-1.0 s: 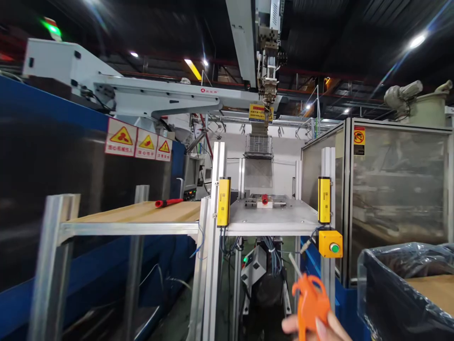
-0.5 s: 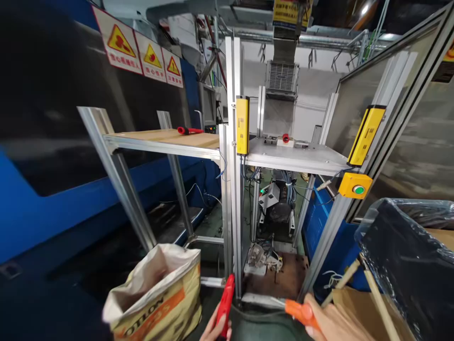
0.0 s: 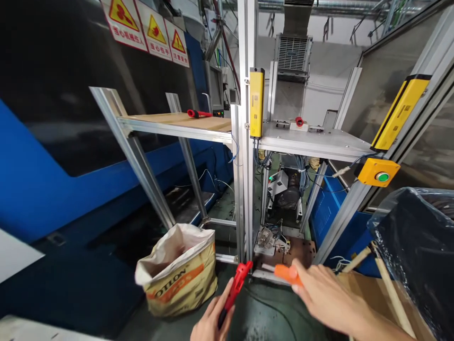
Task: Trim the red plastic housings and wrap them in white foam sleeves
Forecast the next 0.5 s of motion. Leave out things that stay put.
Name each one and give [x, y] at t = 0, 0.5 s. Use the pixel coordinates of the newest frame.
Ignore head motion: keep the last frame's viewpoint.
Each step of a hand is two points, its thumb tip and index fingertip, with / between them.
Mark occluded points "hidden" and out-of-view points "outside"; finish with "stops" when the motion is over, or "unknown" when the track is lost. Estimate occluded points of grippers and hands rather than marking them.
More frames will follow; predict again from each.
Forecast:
orange air blow gun: [287, 274] [270, 321]
red and black plastic housing: [235, 290] [227, 302]
left hand: [237, 305]/[234, 290] [225, 303]/[230, 295]
right hand: [298, 296]/[289, 280] [286, 321]/[276, 301]

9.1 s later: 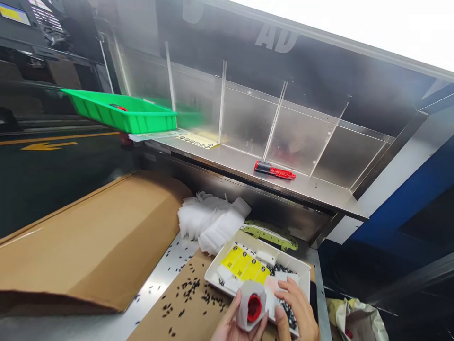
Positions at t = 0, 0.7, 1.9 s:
red and black plastic housing: [253, 307] outside hidden
white foam sleeve: [250, 301] outside hidden
left hand: [247, 291]/[258, 287] outside/[218, 336] unknown
right hand: [278, 307]/[273, 301] [242, 333]/[233, 337] unknown

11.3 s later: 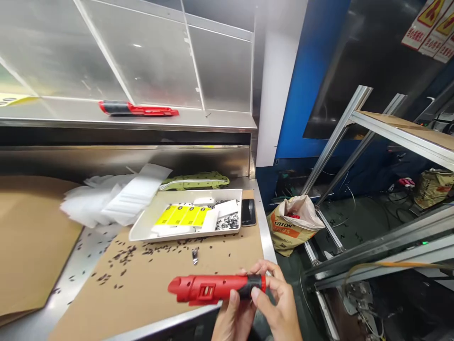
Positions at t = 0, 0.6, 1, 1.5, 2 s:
red and black plastic housing: [216, 287] [136, 285] [96, 257] [132, 239] [122, 231]
left hand: [233, 287]/[241, 273] [138, 275]/[152, 266] [112, 251]/[127, 242] [140, 239]/[148, 232] [146, 228]/[154, 225]
right hand: [254, 287]/[247, 287] [168, 266]/[172, 265] [153, 247]/[160, 255] [154, 249]/[155, 242] [191, 237]/[189, 232]

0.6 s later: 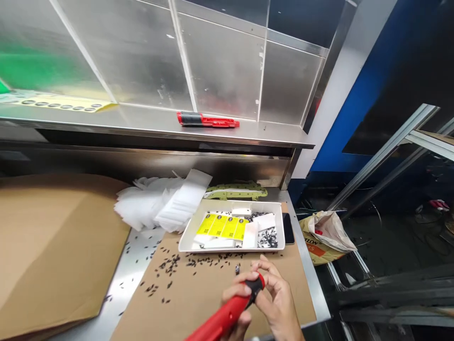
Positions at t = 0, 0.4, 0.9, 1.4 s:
red and black plastic housing: [227, 313] [182, 272] [205, 252] [199, 244]
left hand: [240, 306]/[239, 291] [196, 267]/[205, 257] [212, 253]/[218, 246] [221, 243]/[223, 238]
right hand: [250, 291]/[245, 287] [233, 266]/[233, 273] [229, 267]/[222, 256] [256, 255]/[252, 248]

